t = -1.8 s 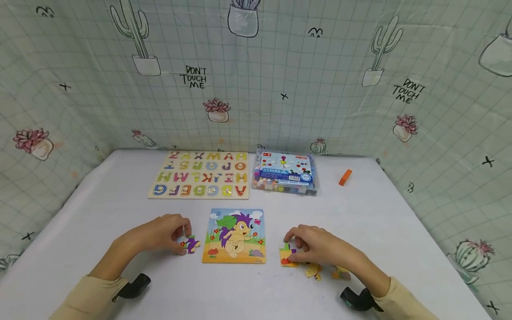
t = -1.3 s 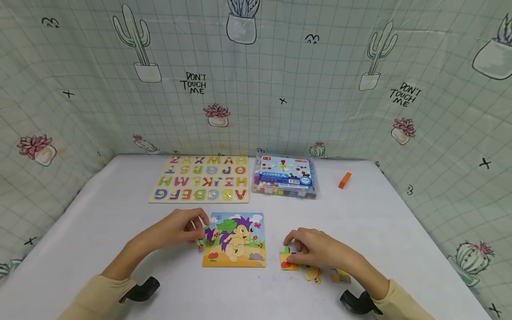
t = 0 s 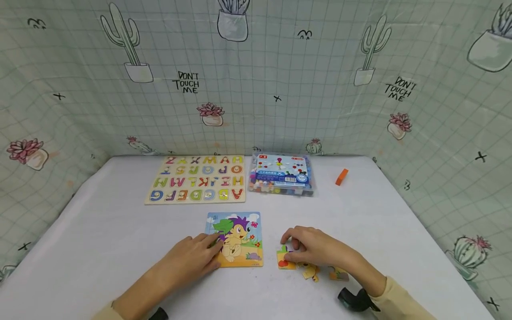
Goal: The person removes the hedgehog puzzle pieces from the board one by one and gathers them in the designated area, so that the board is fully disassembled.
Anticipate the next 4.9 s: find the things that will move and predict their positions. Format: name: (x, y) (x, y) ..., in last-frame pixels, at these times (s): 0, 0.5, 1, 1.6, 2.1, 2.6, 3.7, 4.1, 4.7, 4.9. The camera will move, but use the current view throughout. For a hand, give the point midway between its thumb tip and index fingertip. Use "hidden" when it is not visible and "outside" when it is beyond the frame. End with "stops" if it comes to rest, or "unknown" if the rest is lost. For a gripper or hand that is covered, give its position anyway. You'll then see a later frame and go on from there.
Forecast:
orange and green corner puzzle piece with red spot: (286, 259) (286, 259) (286, 259) (286, 259) (286, 259) (285, 258) (277, 253) (214, 249) (210, 256) (210, 257)
left hand: (226, 252) (226, 244) (226, 241) (221, 235) (219, 247) (220, 247) (216, 235) (215, 227) stops
right hand: (285, 249) (285, 249) (285, 249) (285, 249) (284, 249) (284, 254) (273, 250) (217, 239) (218, 265) (217, 265)

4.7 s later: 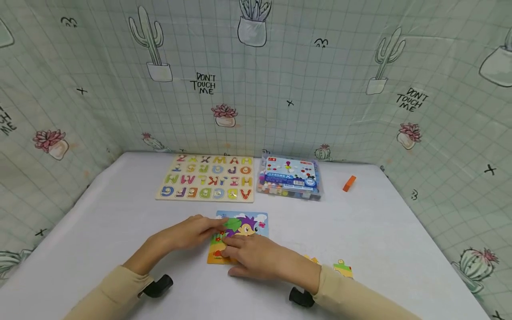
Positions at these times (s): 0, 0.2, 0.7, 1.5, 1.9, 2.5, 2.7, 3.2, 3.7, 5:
yellow puzzle piece with hedgehog body: (313, 261) (313, 261) (314, 265) (315, 269) (314, 267) (263, 248) (253, 248) (239, 250) stops
left hand: (227, 226) (228, 227) (226, 239) stops
right hand: (227, 263) (225, 262) (237, 255) (312, 266) (307, 260) (266, 240) (259, 240) (249, 244) (243, 255) (339, 266)

